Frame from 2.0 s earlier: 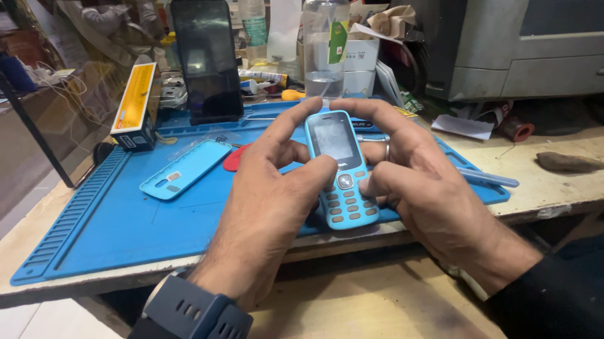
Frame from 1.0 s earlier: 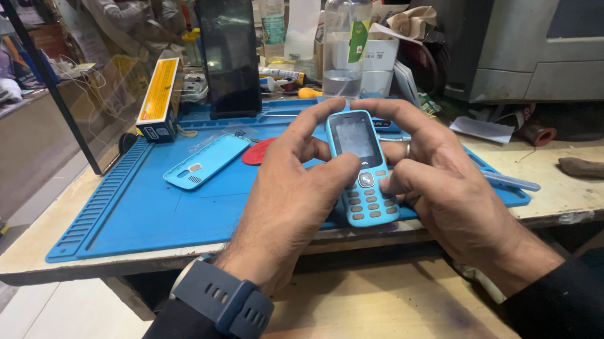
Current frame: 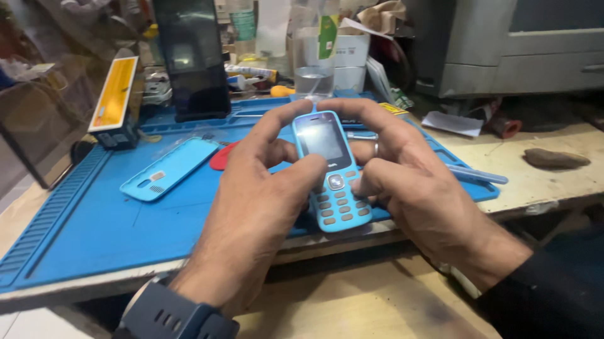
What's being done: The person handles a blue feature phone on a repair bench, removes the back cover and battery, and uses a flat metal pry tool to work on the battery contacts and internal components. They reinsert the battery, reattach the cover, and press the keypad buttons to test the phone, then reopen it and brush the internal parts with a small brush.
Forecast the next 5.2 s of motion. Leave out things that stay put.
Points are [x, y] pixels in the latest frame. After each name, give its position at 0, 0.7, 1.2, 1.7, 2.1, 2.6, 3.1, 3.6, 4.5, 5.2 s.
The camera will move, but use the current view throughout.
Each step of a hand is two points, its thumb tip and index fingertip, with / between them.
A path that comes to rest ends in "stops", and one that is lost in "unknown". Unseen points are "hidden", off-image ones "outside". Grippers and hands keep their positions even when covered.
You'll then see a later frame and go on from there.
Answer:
blue feature phone: [331, 171] [331, 171] [331, 171] [331, 172] [332, 172] [332, 171] [331, 171] [331, 172] [331, 170] [328, 154]
left hand: [318, 165]/[312, 106] [316, 167]/[312, 107] [317, 166]/[311, 107] [317, 168]/[307, 109] [317, 168]/[307, 109] [318, 165]/[310, 109] [317, 169]/[309, 110] [317, 166]/[309, 108] [320, 163]/[309, 106] [313, 157]/[297, 99]
right hand: [363, 174]/[322, 111] [363, 177]/[322, 108] [365, 174]/[322, 109] [361, 177]/[321, 110] [363, 178]/[323, 110] [365, 177]/[325, 110] [364, 175]/[324, 110] [364, 176]/[323, 109] [368, 176]/[325, 108] [352, 172]/[332, 93]

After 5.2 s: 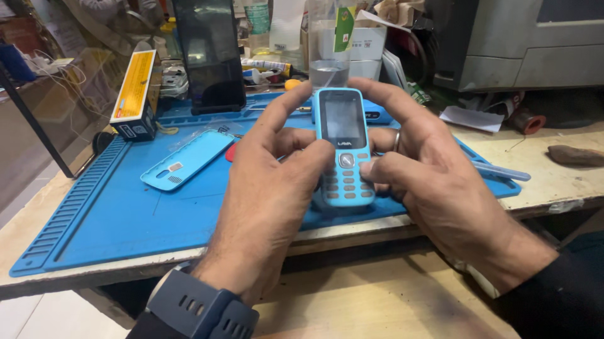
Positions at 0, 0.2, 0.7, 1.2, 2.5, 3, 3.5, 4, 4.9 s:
blue feature phone: [344, 148] [347, 145] [344, 140] [334, 139] [342, 191] stops
small blue-handled brush: [491, 169] [491, 169] [491, 169] [491, 169] [491, 169] [491, 169] [491, 169] [491, 169] [423, 155]
flat metal tweezers: hidden hidden hidden hidden hidden hidden [393, 167] [383, 157] [333, 131]
left hand: [329, 151]/[313, 93] [333, 141]/[328, 99] [316, 111]/[321, 121] [309, 122]/[298, 98] [202, 25]/[235, 66] [300, 138]/[295, 138] [308, 146]/[303, 145] [308, 147]/[301, 151] [323, 133]/[319, 126]
right hand: [369, 167]/[349, 86] [359, 156]/[352, 82] [363, 124]/[354, 120] [363, 143]/[354, 129] [348, 141]/[354, 153] [358, 150]/[358, 145] [424, 158]/[429, 145] [391, 163]/[403, 156] [425, 163]/[431, 148]

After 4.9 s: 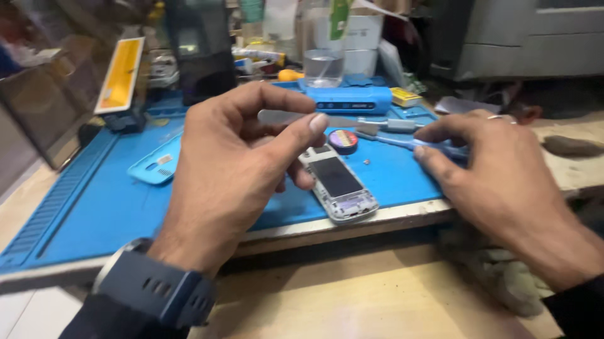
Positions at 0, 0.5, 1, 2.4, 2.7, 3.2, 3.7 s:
small blue-handled brush: [420, 145] [424, 106] [417, 126] [369, 151] [375, 163] [294, 168] [242, 97]
flat metal tweezers: [328, 121] [322, 122] [327, 114] [319, 103] [347, 108] [401, 102] [433, 97]
left hand: [318, 121]/[314, 115] [310, 110]/[317, 109] [325, 118]/[323, 115] [314, 84]/[346, 106] [295, 86]/[340, 90] [283, 99]/[282, 77] [294, 100]/[285, 67]
right hand: [422, 153]/[428, 138] [433, 117]/[431, 86] [388, 110]/[381, 125] [334, 129]/[331, 149] [391, 118]/[361, 134] [410, 91]/[385, 97] [453, 79]/[422, 89]

